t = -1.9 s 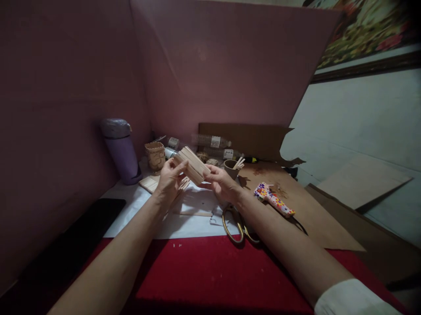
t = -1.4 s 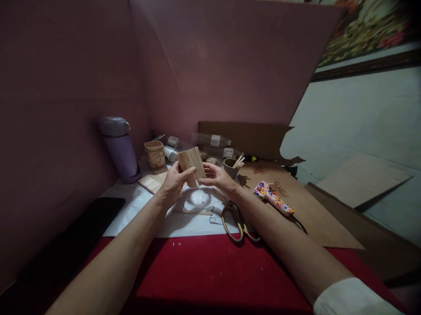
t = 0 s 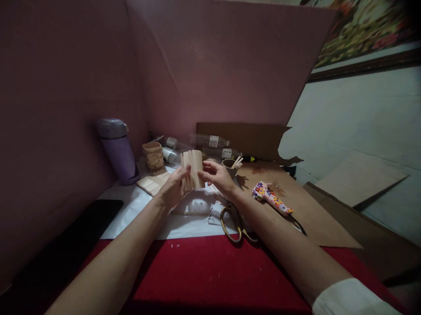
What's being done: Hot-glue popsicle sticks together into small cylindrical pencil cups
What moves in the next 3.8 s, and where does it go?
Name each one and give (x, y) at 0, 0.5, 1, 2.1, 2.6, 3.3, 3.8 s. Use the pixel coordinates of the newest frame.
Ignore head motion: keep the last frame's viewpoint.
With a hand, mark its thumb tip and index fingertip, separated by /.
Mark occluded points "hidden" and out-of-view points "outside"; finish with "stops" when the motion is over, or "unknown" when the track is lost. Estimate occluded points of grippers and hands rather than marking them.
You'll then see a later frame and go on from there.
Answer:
popsicle-stick cup: (192, 170) (186, 169) (199, 176) (195, 175) (192, 174) (195, 175) (196, 176)
left hand: (193, 164)/(199, 163) (198, 170)/(185, 159) (209, 186)/(198, 168) (202, 187)/(194, 169) (201, 174)/(192, 165) (201, 172)/(195, 166) (200, 170)/(195, 166)
right hand: (196, 172)/(197, 165) (205, 160)/(206, 170) (212, 165)/(212, 172) (217, 184)/(214, 186) (199, 173)/(205, 172) (198, 172)/(201, 168) (199, 175)/(197, 170)

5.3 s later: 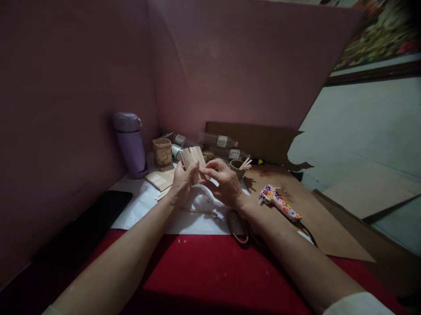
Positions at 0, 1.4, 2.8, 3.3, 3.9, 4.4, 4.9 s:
right hand: (200, 180)/(198, 171) (207, 174)/(202, 171) (207, 175)/(206, 177) stops

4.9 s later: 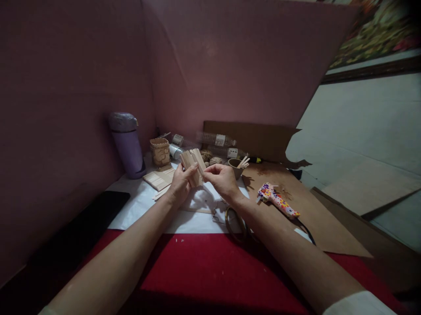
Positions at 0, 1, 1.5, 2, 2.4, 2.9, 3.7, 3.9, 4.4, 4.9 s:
popsicle-stick cup: (193, 166) (193, 166) (193, 167) (193, 168) (192, 166) (192, 169) (194, 171) (197, 170) (201, 171) (201, 173)
short popsicle stick: hidden hidden hidden hidden (202, 168) (210, 168) (210, 173) (214, 164) (217, 156) (215, 147)
left hand: (200, 162)/(194, 159) (200, 162)/(194, 160) (201, 163)/(195, 158) (201, 165)/(194, 161) (199, 163)/(190, 160) (199, 165)/(190, 161) (200, 168)/(192, 162) (203, 173)/(195, 161) (208, 179)/(200, 162) (203, 164)/(189, 152)
right hand: (203, 174)/(202, 175) (202, 174)/(202, 175) (202, 174)/(201, 175) (203, 176)/(202, 177) (206, 173)/(204, 173) (217, 177)/(213, 176) (217, 182)/(212, 178) (218, 177)/(213, 173) (214, 165)/(214, 163) (214, 161)/(213, 160)

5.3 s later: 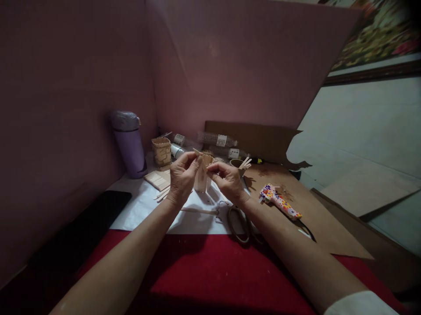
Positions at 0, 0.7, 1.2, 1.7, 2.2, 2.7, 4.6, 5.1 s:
short popsicle stick: (201, 155) (220, 170) hidden hidden hidden hidden hidden (212, 205)
yellow and black utility knife: (257, 161) (257, 161) (257, 161) (257, 161) (257, 161) (257, 161) (307, 159) (262, 212)
left hand: (205, 157)/(203, 157) (221, 181)/(221, 185) (219, 185)/(219, 190) (218, 188)/(218, 194) (218, 190)/(218, 193) (218, 189)/(220, 192) (219, 182)/(222, 188) (220, 194)/(216, 194)
right hand: (207, 173)/(205, 172) (235, 135)/(238, 150) (253, 131)/(252, 142) (215, 141)/(216, 146) (221, 137)/(222, 141) (266, 141)/(265, 147) (305, 167)/(306, 169) (259, 208)/(251, 230)

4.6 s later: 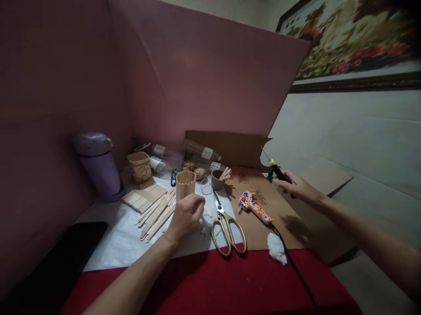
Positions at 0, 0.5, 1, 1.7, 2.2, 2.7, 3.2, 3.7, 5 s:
short popsicle stick: hidden (197, 226) (189, 236) (195, 219) (195, 216) (196, 215) (197, 216) (196, 215) (198, 212)
yellow and black utility knife: (276, 170) (244, 234) (251, 230) (228, 244) (215, 237) (216, 237) (216, 236) stops
left hand: (203, 202)/(206, 207) (204, 214)/(200, 214) (193, 218)/(191, 223) (197, 215)/(198, 215) (195, 217)/(197, 217) (195, 217)/(198, 216) (196, 217)/(198, 216) (196, 217)/(198, 216) (191, 199)/(196, 198)
right hand: (275, 178)/(276, 179) (238, 231)/(233, 248) (246, 228)/(232, 234) (224, 249)/(223, 272) (213, 244)/(213, 264) (213, 243)/(213, 258) (214, 241)/(213, 257) (214, 240)/(215, 259) (218, 241)/(208, 236)

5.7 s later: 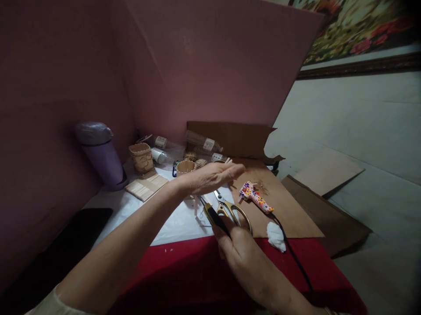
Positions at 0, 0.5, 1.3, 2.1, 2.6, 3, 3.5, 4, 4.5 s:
yellow and black utility knife: (214, 217) (213, 216) (216, 216) (216, 216) (216, 217) (208, 225) (215, 216) (206, 220) (206, 221)
left hand: (249, 176)/(247, 183) (237, 159)/(248, 170) (197, 194)/(197, 196) (199, 196)/(197, 199) (197, 196)/(197, 200) (213, 163)/(215, 165) (224, 224)/(220, 220) (213, 218)/(212, 214) (213, 220)/(212, 215)
right hand: (215, 226)/(207, 226) (215, 222)/(206, 221) (217, 223)/(209, 229) (217, 222)/(217, 242) (220, 225)/(212, 228) (210, 233)/(204, 240) (219, 228)/(208, 227) (212, 237)/(200, 222) (215, 241)/(203, 222)

